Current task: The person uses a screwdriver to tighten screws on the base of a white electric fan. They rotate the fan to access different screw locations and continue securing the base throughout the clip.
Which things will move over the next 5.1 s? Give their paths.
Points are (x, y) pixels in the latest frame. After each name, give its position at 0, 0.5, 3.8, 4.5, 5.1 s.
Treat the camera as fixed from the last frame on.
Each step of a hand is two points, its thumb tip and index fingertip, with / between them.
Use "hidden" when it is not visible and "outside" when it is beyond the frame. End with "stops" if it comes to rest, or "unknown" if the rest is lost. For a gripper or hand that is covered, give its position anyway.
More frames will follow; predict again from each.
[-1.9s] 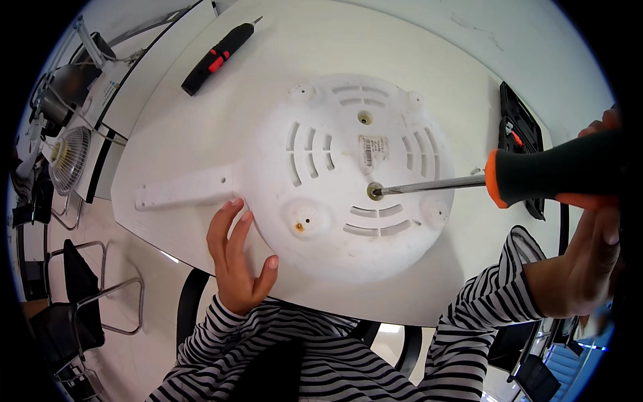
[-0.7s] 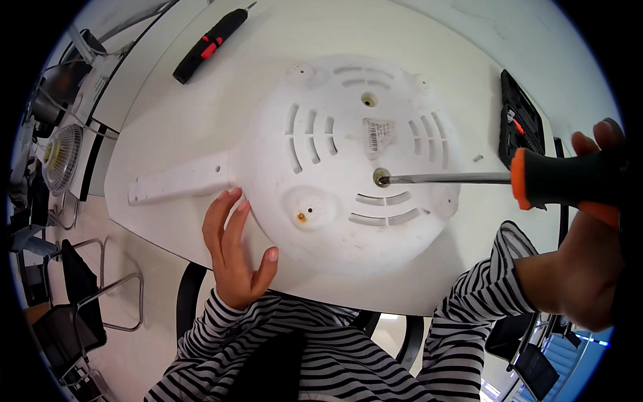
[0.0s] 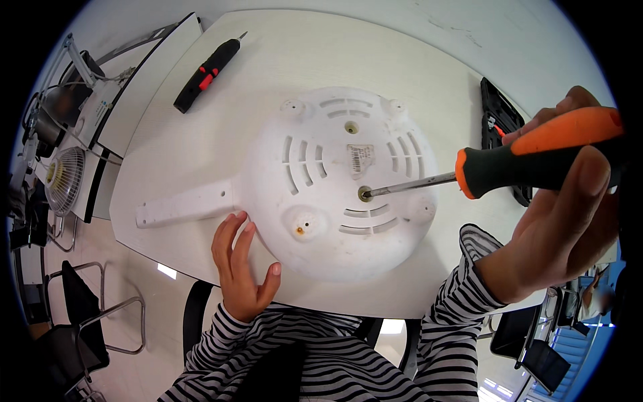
orange and dark green screwdriver: (468, 174) (454, 167) (522, 180) (498, 159) (463, 172)
right hand: (619, 212)/(590, 98) (611, 169)/(576, 69) unknown

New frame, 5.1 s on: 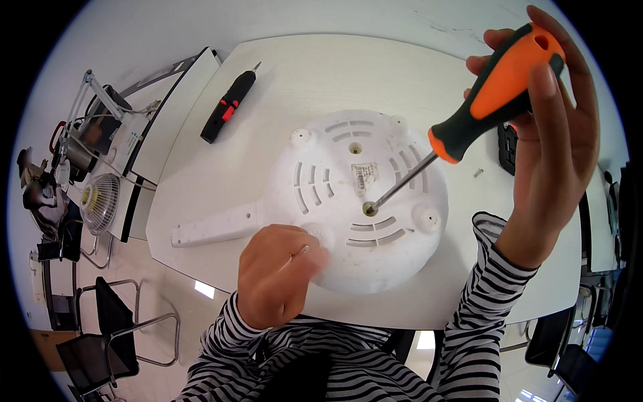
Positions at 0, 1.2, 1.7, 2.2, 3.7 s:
orange and dark green screwdriver: (446, 144) (447, 132) (460, 132) (451, 135) (496, 138)
left hand: (308, 258)/(327, 254) (310, 236)/(343, 212) (327, 226)/(359, 205) (329, 228)/(352, 213) (360, 207)/(357, 195)
right hand: (527, 59)/(535, 13) (497, 34)/(501, 23) (526, 39)/(522, 26) (505, 30)/(510, 24) (572, 70)/(561, 41)

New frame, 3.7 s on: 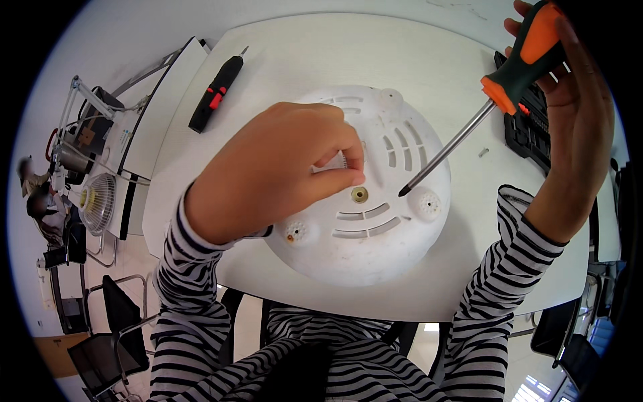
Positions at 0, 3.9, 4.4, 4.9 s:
orange and dark green screwdriver: (499, 94) hidden hidden (517, 98)
long silver screw: hidden (289, 174) (353, 174) (381, 174)
left hand: (350, 181)/(346, 168) (289, 202)/(240, 163) (256, 233)/(223, 199) (285, 271)/(260, 246)

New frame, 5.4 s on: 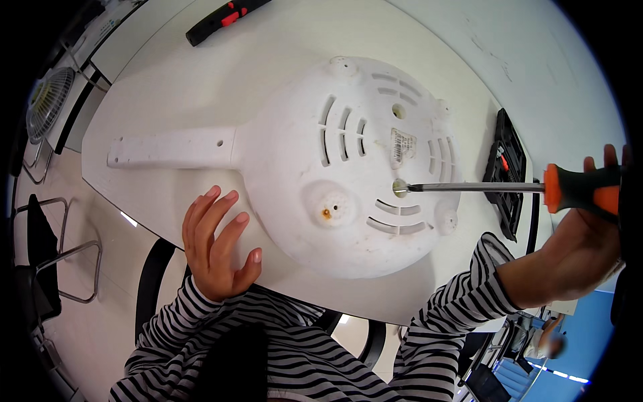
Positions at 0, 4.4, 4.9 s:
left hand: (250, 245)/(241, 212) (229, 167)/(248, 130) (228, 168)/(245, 132)

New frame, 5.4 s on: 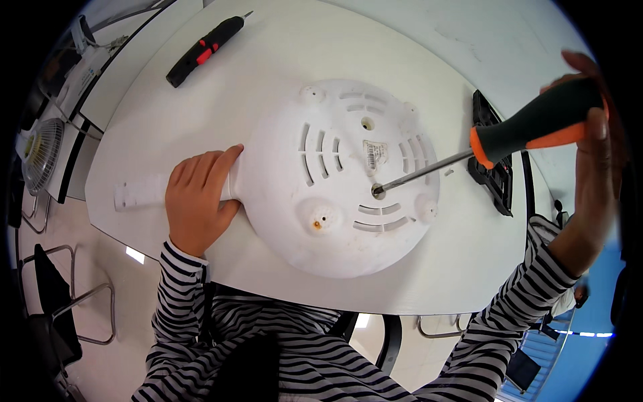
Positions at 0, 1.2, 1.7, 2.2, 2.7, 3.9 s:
orange and dark green screwdriver: (482, 148) hidden hidden (530, 175) (521, 166) (551, 176)
long silver screw: hidden hidden hidden (410, 171) (412, 166) (452, 157)
left hand: (222, 195)/(236, 149) (222, 188)/(237, 139) (224, 188)/(239, 139) (223, 189)/(239, 138) (233, 196)/(245, 134) (224, 200)/(237, 138)

